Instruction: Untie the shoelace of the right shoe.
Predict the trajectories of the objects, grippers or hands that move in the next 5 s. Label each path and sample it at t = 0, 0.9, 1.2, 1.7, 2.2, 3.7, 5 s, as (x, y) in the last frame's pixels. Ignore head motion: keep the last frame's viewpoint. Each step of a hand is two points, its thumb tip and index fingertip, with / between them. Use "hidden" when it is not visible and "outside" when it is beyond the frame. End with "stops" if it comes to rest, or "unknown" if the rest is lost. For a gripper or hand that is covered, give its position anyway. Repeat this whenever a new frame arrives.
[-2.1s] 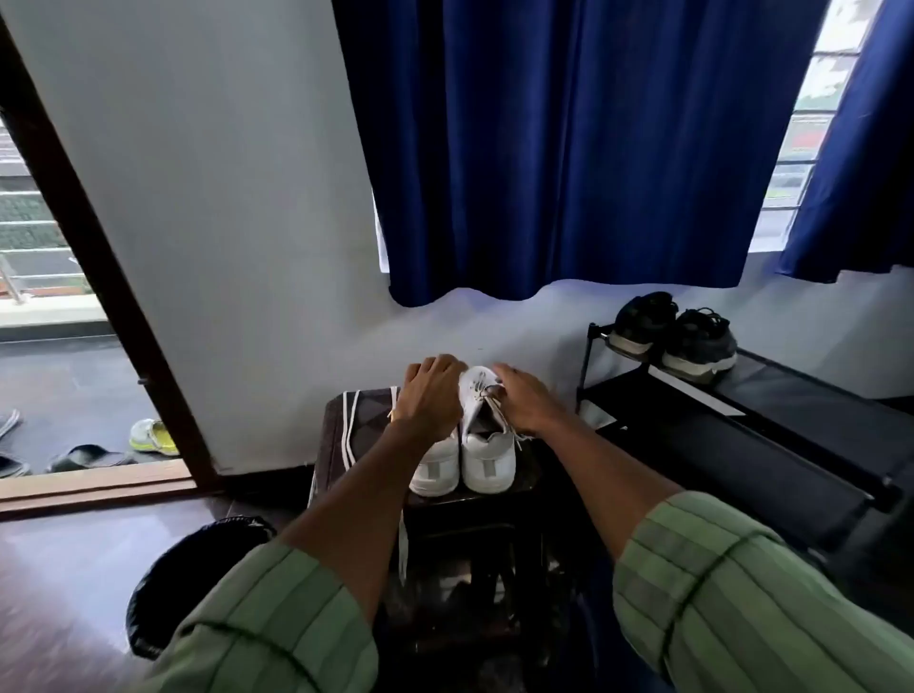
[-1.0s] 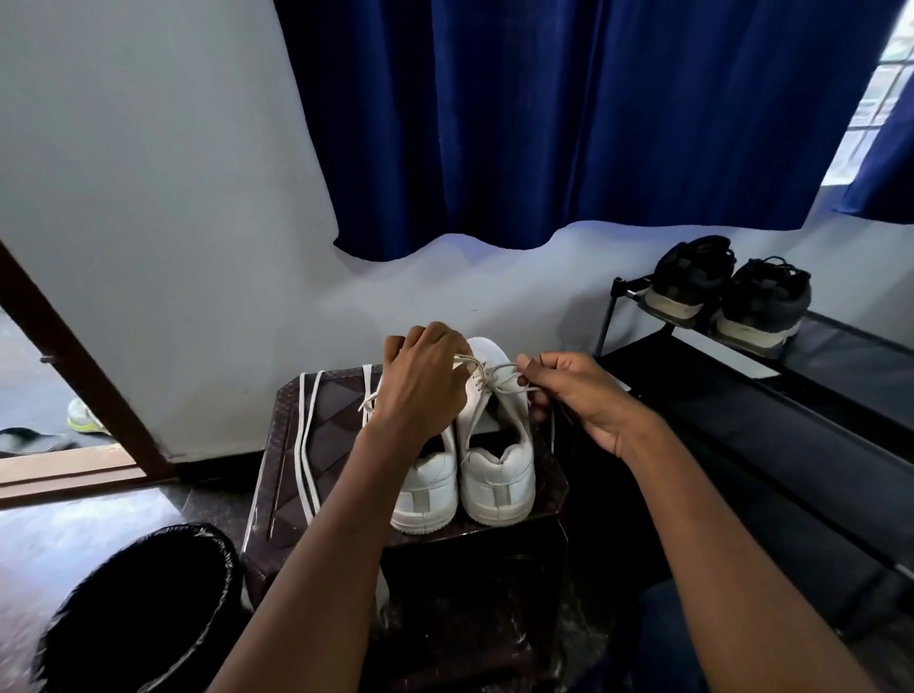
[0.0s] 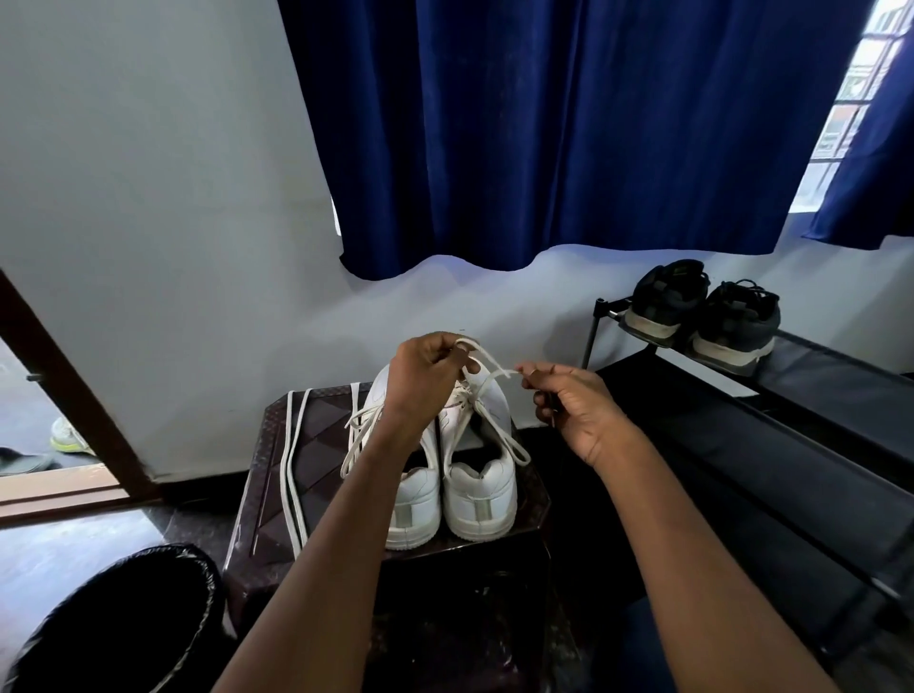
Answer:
white shoelace: (480, 380) (482, 393) (468, 392) (467, 400) (467, 405) (461, 390) (465, 398)
left hand: (461, 347)/(477, 350) (471, 354)/(444, 373) (459, 316)/(459, 374) (444, 388)/(467, 367) (461, 423)/(463, 396) (451, 352)/(427, 340) (468, 426)/(455, 386)
right hand: (523, 379)/(516, 371) (528, 330)/(537, 360) (494, 354)/(514, 382) (475, 430)/(471, 397) (485, 413)/(479, 405) (471, 391)/(490, 387) (488, 402)/(484, 391)

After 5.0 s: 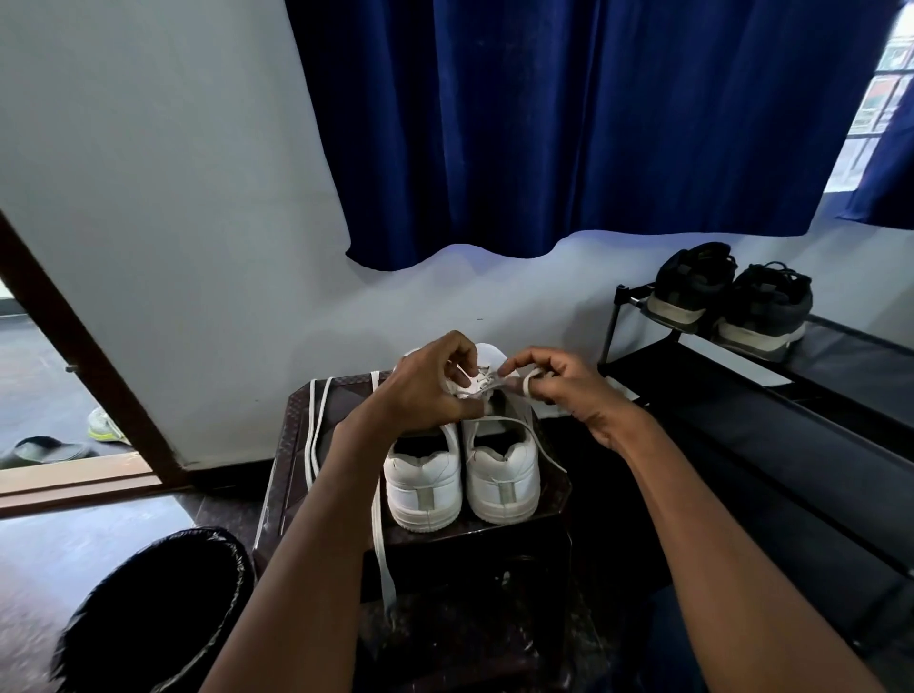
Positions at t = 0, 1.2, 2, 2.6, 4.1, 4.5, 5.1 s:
left hand: (488, 411)/(476, 372) (478, 404)/(487, 375) (503, 364)/(487, 392) (502, 394)/(495, 378) (432, 343)/(430, 313) (489, 384)/(483, 380) (496, 387)/(484, 382)
right hand: (508, 387)/(505, 377) (520, 405)/(504, 383) (525, 399)/(507, 386) (522, 402)/(506, 387) (502, 400)/(495, 389) (484, 414)/(490, 395) (499, 374)/(503, 380)

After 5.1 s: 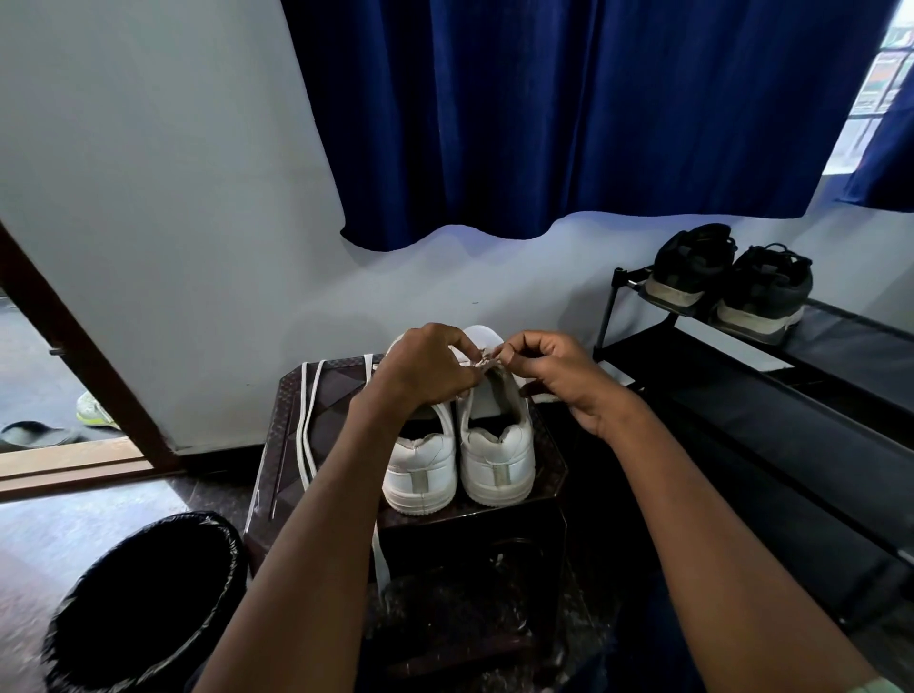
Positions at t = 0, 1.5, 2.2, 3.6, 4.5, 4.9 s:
white shoelace: (488, 361) (477, 361) (484, 346) (468, 359) (476, 358) (477, 357)
left hand: (492, 368)/(480, 364) (469, 369)/(474, 359) (467, 369)/(473, 359) (475, 364)/(466, 365) (463, 366)/(465, 360) (460, 367)/(465, 360)
right hand: (495, 356)/(499, 361) (475, 381)/(478, 375) (514, 320)/(509, 329) (472, 372)/(474, 369) (473, 363)/(487, 372) (473, 363)/(487, 350)

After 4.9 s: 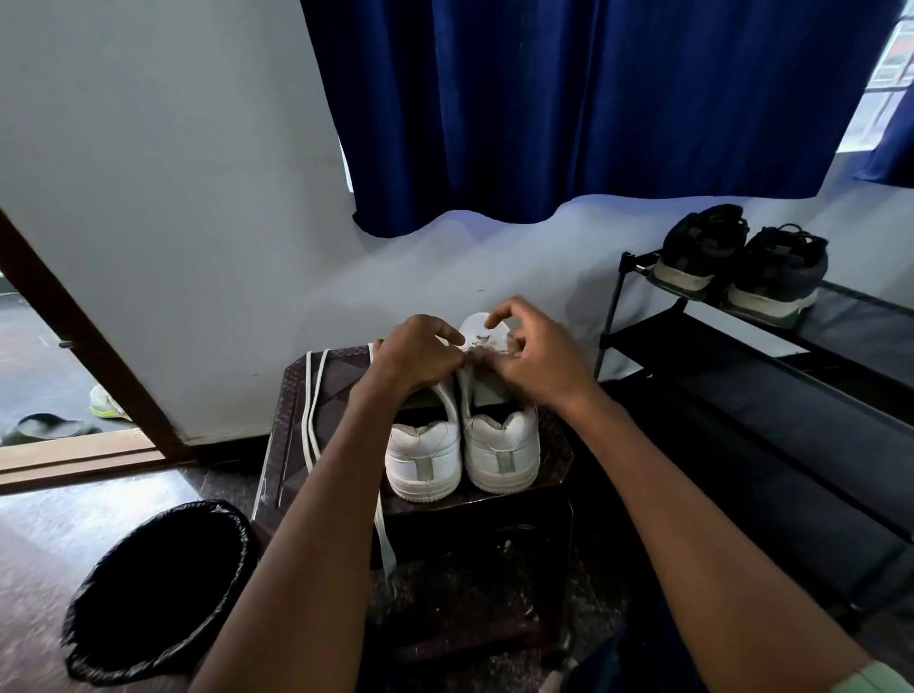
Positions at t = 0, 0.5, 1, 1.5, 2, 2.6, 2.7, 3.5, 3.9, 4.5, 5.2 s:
left hand: (465, 354)/(469, 347) (466, 354)/(468, 347) (467, 353)/(468, 346) (466, 355)/(470, 349) (474, 362)/(488, 344) (498, 345)/(495, 346) (486, 342)/(492, 346) (498, 354)/(489, 316) (474, 303)/(492, 316) (472, 286)/(484, 319) (464, 319)/(444, 299)
right hand: (477, 350)/(492, 336) (484, 336)/(496, 331) (482, 336)/(494, 327) (499, 311)/(507, 320) (486, 331)/(500, 321) (521, 364)/(499, 347) (522, 363)/(499, 347) (510, 358)/(497, 344) (520, 361)/(502, 342) (518, 361)/(503, 335) (497, 356)/(493, 345)

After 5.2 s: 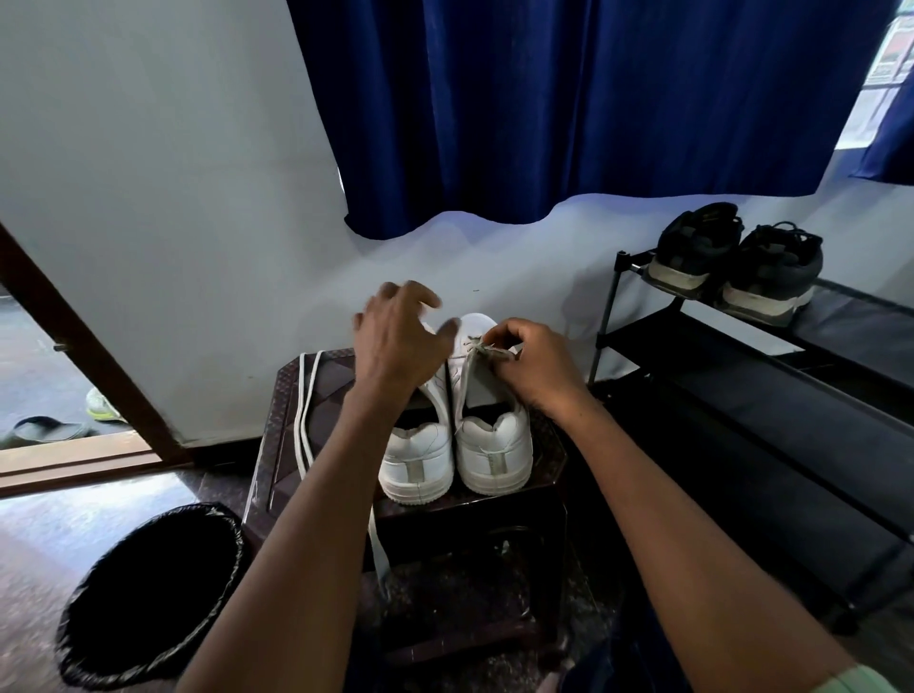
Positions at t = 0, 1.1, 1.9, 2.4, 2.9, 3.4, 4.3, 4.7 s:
left hand: (456, 320)/(435, 300) (476, 369)/(499, 336) (489, 334)/(466, 356) (493, 352)/(476, 327) (490, 317)/(476, 313) (474, 346)/(464, 343) (447, 359)/(458, 345) (454, 353)/(458, 342)
right hand: (490, 357)/(485, 345) (508, 364)/(494, 345) (512, 362)/(496, 345) (510, 361)/(495, 344) (510, 361)/(495, 346) (507, 362)/(493, 345) (502, 349)/(496, 350) (461, 341)/(471, 352)

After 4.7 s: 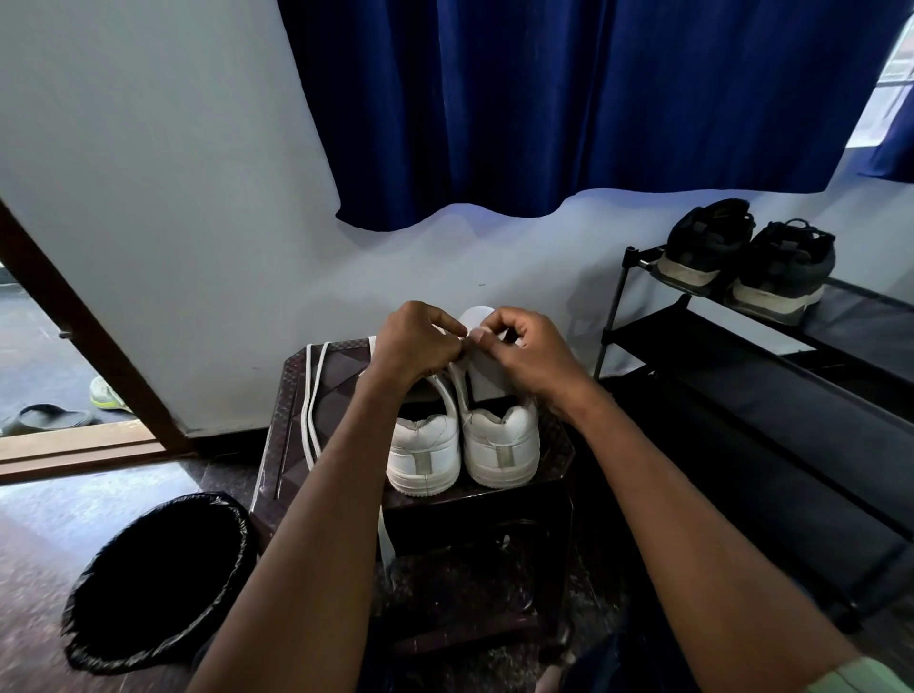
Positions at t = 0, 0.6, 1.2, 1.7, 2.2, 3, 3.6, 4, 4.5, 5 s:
white shoelace: (473, 339) (482, 339) (488, 341) (491, 336) (500, 329) (485, 340) (476, 332) (474, 324) (478, 319) (469, 329)
right hand: (471, 334)/(480, 345) (485, 331)/(511, 332) (467, 343)/(479, 336) (512, 290)/(515, 316) (510, 297)/(511, 323) (481, 347)/(485, 332) (491, 350)/(463, 332) (478, 305)/(489, 324) (471, 312)/(485, 309) (466, 336)/(469, 327)

